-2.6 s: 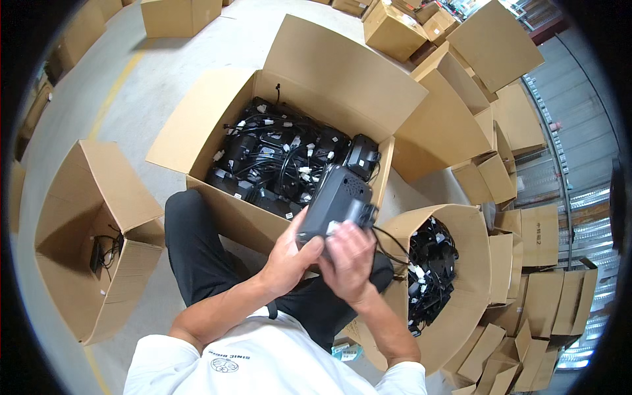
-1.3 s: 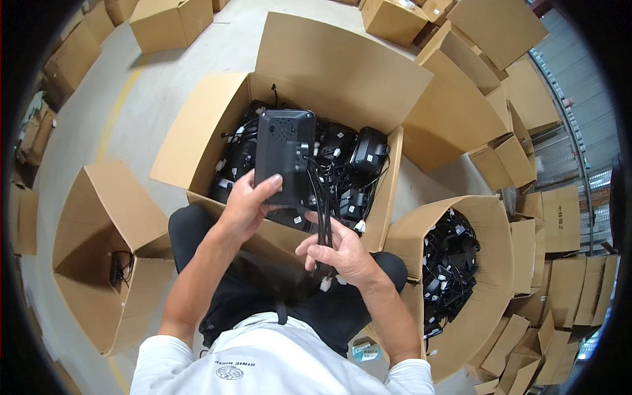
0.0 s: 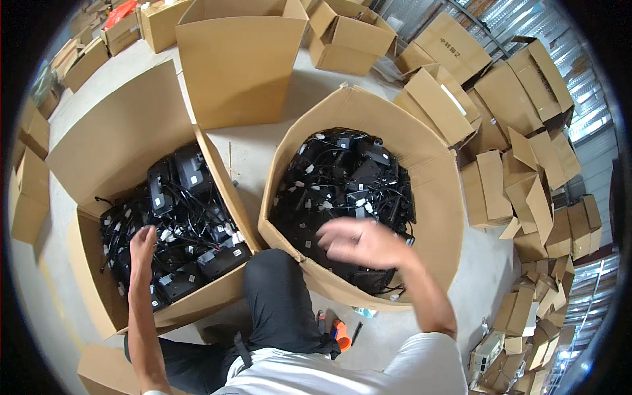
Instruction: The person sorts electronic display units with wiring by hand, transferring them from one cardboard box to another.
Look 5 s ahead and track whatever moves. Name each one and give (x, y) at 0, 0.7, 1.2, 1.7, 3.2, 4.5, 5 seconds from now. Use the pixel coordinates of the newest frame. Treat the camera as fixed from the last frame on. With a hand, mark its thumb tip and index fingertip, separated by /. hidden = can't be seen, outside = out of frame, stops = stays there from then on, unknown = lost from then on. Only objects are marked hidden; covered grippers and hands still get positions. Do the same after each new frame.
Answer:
black display unit pair with cables: hidden (385, 218) (341, 203) (206, 237) (192, 293) (180, 270) (181, 314)
left hand: (153, 226)/(156, 229) (192, 267)/(185, 262) (253, 260)/(237, 234) (200, 228)/(197, 212) (178, 309)/(186, 278) (143, 276)/(159, 268) (182, 342)/(176, 310)
right hand: (334, 253)/(324, 236) (407, 202)/(408, 200) (428, 176)/(413, 176) (268, 314)/(258, 262) (266, 251)/(221, 260) (210, 254)/(195, 234) (179, 273)/(180, 237)

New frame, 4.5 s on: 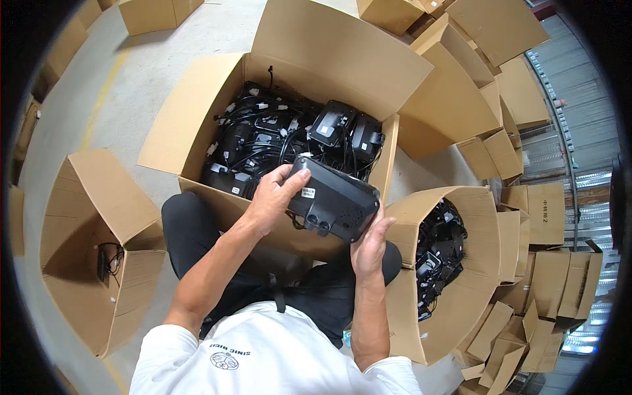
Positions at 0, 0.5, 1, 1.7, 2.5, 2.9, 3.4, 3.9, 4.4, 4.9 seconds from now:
black display unit pair with cables: (334, 197) (325, 231) (305, 97) (293, 105) (307, 111) stops
black display unit pair with cables: hidden hidden hidden hidden (422, 265) (426, 260) (487, 245) (404, 223) (367, 224) (377, 230)
left hand: (308, 171)/(310, 177) (302, 253)/(301, 221) (291, 105)/(290, 110) (287, 107)/(279, 115) (271, 169)/(267, 162) (275, 171)/(271, 164) (403, 237)/(406, 240) (351, 192)/(401, 214) (353, 207)/(371, 215) (349, 200)/(364, 220)
right hand: (395, 215)/(368, 187) (396, 212)/(380, 183) (350, 181)/(360, 162) (337, 227)/(343, 204) (421, 263)/(441, 259) (425, 264)/(433, 261) (488, 272)/(505, 268) (400, 292)/(416, 289) (379, 264)/(406, 262) (404, 244)/(412, 244)

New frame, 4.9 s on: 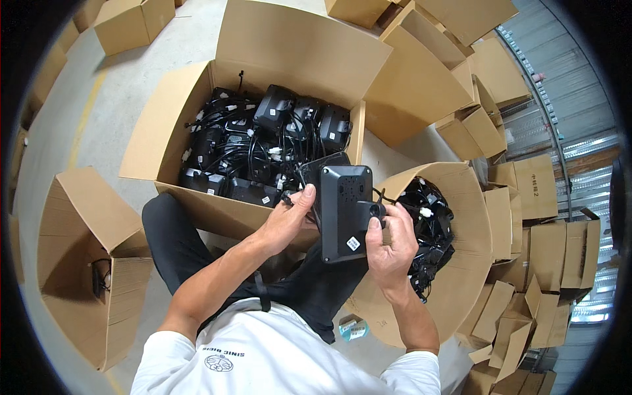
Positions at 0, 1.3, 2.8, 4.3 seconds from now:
black display unit pair with cables: (344, 212) (339, 196) (238, 105) (242, 105)
left hand: (308, 184)/(330, 205) (316, 161)/(322, 175) (232, 103)/(231, 106) (262, 175)/(256, 169)
right hand: (371, 222)/(380, 222) (382, 201)/(373, 182) (278, 115)/(277, 95) (404, 215)/(411, 207)

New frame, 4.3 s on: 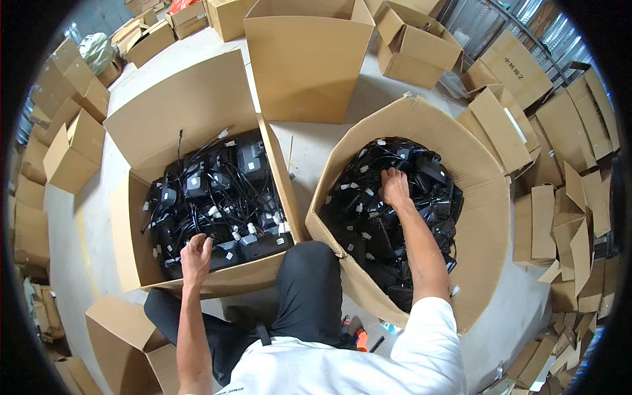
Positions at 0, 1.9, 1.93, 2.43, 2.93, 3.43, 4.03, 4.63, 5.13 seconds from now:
black display unit pair with cables: hidden (336, 251) (316, 258) (248, 252) (226, 265) (216, 254) (240, 221) (226, 238) (174, 203)
left hand: (211, 239)/(207, 235) (300, 256)/(265, 213) (307, 259)/(273, 214) (236, 251)/(245, 239) (208, 256)/(227, 244) (198, 257)/(223, 243) (200, 249)/(194, 223) (206, 254)/(203, 227) (157, 230)/(172, 218)
right hand: (384, 187)/(387, 174) (463, 154)/(458, 150) (443, 155)/(438, 152) (232, 150)/(240, 160) (227, 254)/(222, 231) (229, 234)/(239, 216) (257, 236)/(268, 211) (248, 239)/(252, 224) (198, 243)/(201, 222)

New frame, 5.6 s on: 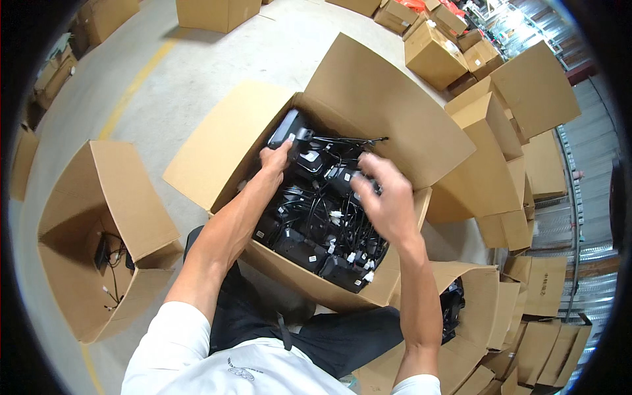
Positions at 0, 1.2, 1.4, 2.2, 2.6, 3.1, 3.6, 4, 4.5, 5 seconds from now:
black display unit pair with cables: hidden hidden hidden (419, 323) (414, 319) (411, 312) (456, 328) (487, 346) (415, 320) (376, 325)
left hand: (297, 136)/(290, 140) (289, 193)/(285, 189) (291, 193)/(285, 188) (330, 219)/(329, 214) (334, 232)/(331, 226) (332, 233)/(329, 226) (338, 235)/(335, 228) (425, 315)/(433, 288) (376, 267)/(374, 256) (353, 267)/(386, 278)
right hand: (365, 185)/(373, 164) (397, 322)/(419, 306) (395, 326)/(409, 315) (461, 326)/(462, 323) (403, 321)/(428, 305) (401, 315)/(416, 308) (454, 330)/(459, 327) (489, 345)/(495, 332) (567, 346)/(563, 336) (540, 306)/(529, 301)

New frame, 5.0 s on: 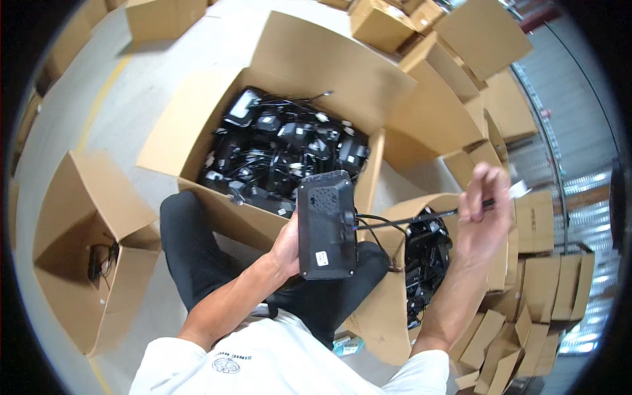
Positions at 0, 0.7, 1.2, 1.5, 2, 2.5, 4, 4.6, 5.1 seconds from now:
black display unit pair with cables: (327, 225) (336, 219) (335, 219) (334, 220) (334, 224) (314, 186) (222, 148) (216, 147) (216, 147)
left hand: (307, 197)/(342, 203) (305, 203)/(326, 211) (301, 182)/(319, 178) (282, 177)/(312, 184) (259, 180)/(311, 181) (330, 238)/(336, 224) (209, 174)/(217, 147) (218, 168)/(214, 161) (216, 169)/(211, 164)
right hand: (506, 178)/(490, 175) (317, 246)/(338, 220) (382, 212)/(360, 207) (391, 224)/(366, 209) (353, 226)/(363, 207) (324, 208)/(363, 171) (272, 177)/(279, 166) (423, 259)/(441, 253) (440, 251)/(447, 245)

